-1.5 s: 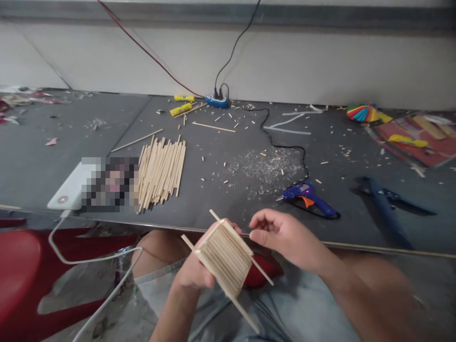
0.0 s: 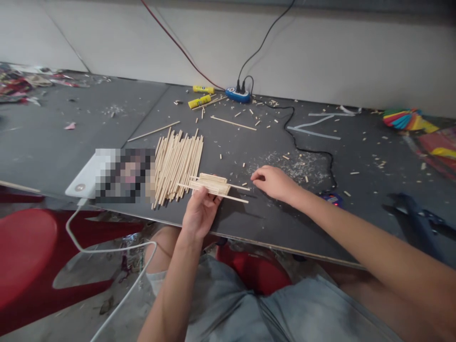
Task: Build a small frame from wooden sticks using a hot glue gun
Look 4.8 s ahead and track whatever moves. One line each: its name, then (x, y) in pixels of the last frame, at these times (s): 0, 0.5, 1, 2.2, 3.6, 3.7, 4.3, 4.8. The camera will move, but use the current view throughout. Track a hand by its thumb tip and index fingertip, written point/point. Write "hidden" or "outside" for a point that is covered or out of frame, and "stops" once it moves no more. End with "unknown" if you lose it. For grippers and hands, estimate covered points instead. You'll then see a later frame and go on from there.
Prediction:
wooden stick frame: (212, 186) (212, 184) (206, 183) (209, 184) (226, 189) stops
left hand: (205, 185)/(209, 177) (205, 184)/(209, 180) (192, 184)/(203, 180) (207, 188)/(208, 181) (229, 190)/(226, 188) stops
right hand: (256, 182)/(252, 183) (251, 180)/(247, 186) (246, 185)/(245, 184) (253, 184)/(247, 186) (246, 190)/(242, 189) stops

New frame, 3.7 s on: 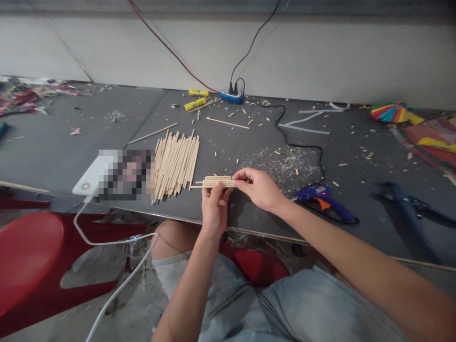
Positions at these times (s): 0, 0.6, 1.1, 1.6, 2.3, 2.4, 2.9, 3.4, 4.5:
wooden stick frame: (218, 181) (218, 183) (218, 182) (219, 183) (217, 184) (217, 184) (219, 183) (221, 183) (246, 184)
blue hot glue gun: (321, 198) (321, 198) (321, 198) (321, 198) (321, 198) (321, 198) (321, 198) (317, 195) (335, 194)
tiny wooden stick piece: (234, 181) (234, 183) (234, 181) (246, 187) (260, 193) (262, 193) (263, 192) (263, 192) hidden
left hand: (220, 183)/(218, 181) (220, 183)/(217, 182) (220, 183)/(216, 181) (221, 184)/(216, 183) (219, 185)/(215, 184) (219, 185)/(215, 184) (220, 185)/(217, 183) (221, 185)/(218, 182) (247, 187)/(241, 178)
right hand: (236, 182)/(233, 182) (236, 183)/(232, 183) (236, 183)/(232, 184) (246, 177)/(243, 176) (264, 193)/(261, 194) (263, 189)/(261, 190) (319, 169)/(319, 175) (323, 210)/(326, 195) (322, 215)/(316, 205)

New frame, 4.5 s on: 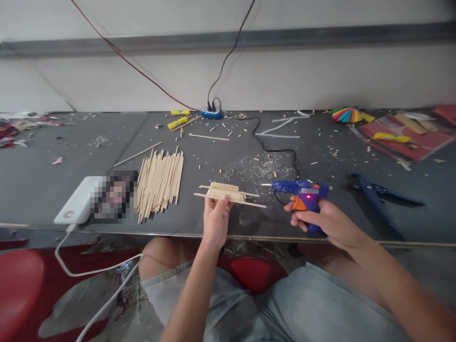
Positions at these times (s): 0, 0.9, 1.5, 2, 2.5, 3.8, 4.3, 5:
wooden stick frame: (225, 193) (237, 198) (239, 200) (239, 201) (239, 202) (241, 204) (219, 195) (196, 188)
blue hot glue gun: (305, 192) (306, 218) (306, 221) (306, 222) (307, 223) (311, 220) (314, 200) (300, 185)
left hand: (226, 195)/(221, 188) (236, 199)/(232, 189) (239, 203)/(237, 194) (239, 203)/(237, 194) (239, 203)/(237, 194) (240, 204)/(239, 194) (212, 195)/(220, 187) (189, 190)/(194, 187)
right hand: (294, 212)/(290, 204) (288, 233)/(294, 237) (288, 236)/(307, 252) (287, 236)/(307, 253) (286, 235)/(306, 253) (289, 233)/(310, 256) (307, 209)/(300, 218) (296, 187)/(293, 185)

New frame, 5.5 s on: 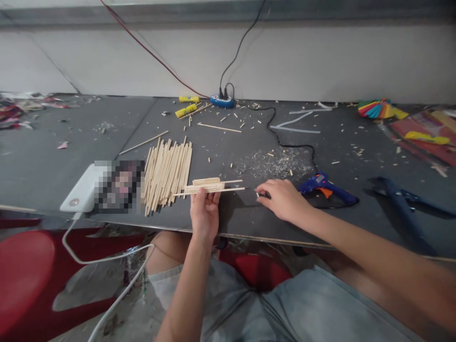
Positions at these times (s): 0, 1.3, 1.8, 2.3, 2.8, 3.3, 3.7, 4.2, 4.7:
wooden stick frame: (206, 186) (206, 188) (206, 189) (206, 189) (239, 207) (255, 215) (256, 217) stops
tiny wooden stick piece: (257, 199) (253, 198) (261, 199) (273, 200) (291, 224) (290, 231) (289, 231) (289, 233) (290, 235)
left hand: (202, 187)/(204, 183) (203, 190)/(205, 186) (203, 190)/(204, 186) (202, 189)/(204, 187) (239, 209)/(236, 202) (259, 218)/(250, 206) (262, 220)/(252, 207) (264, 221)/(253, 212) (264, 224)/(252, 212)
right hand: (259, 199)/(257, 195) (257, 197)/(258, 198) (258, 199)/(260, 203) (275, 200)/(270, 198) (288, 217)/(283, 215) (287, 226)/(282, 221) (285, 224)/(282, 222) (283, 227)/(282, 222) (284, 228)/(283, 220)

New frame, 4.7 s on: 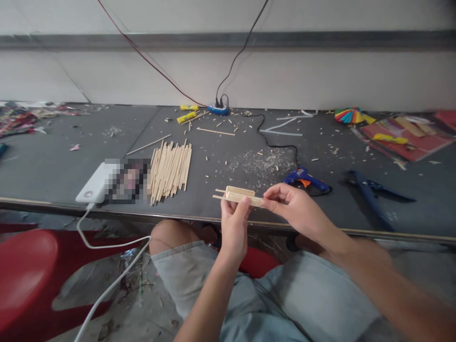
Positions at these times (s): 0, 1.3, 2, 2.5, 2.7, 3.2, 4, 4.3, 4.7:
right hand: (262, 201)/(264, 198) (268, 200)/(269, 204) (268, 201)/(268, 204) (268, 204)/(269, 206) stops

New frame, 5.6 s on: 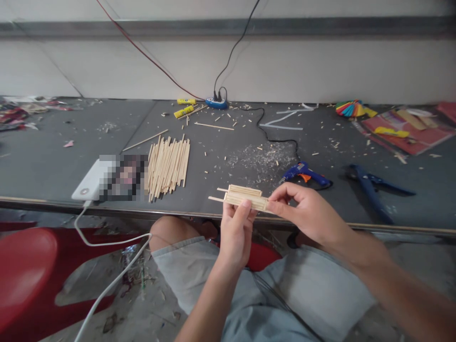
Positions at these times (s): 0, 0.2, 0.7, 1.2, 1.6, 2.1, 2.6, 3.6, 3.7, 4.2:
wooden stick frame: (246, 198) (247, 198) (245, 199) (252, 205) (252, 205) (255, 199) (256, 194) (265, 199) (268, 201) (274, 202)
left hand: (247, 199)/(241, 188) (247, 199)/(242, 187) (239, 200)/(241, 185) (244, 206)/(251, 190) (242, 202)/(254, 192) (245, 196)/(260, 192) (251, 194)/(255, 184) (254, 199)/(260, 190) (256, 201)/(260, 191) (262, 203)/(264, 190)
right hand: (268, 203)/(270, 205) (268, 203)/(270, 205) (286, 203)/(287, 202) (300, 207)/(302, 205) (300, 209)/(302, 207) (294, 210)/(296, 209) (294, 202)/(290, 205) (275, 202)/(270, 198) (274, 204)/(270, 199) (276, 214)/(273, 201)

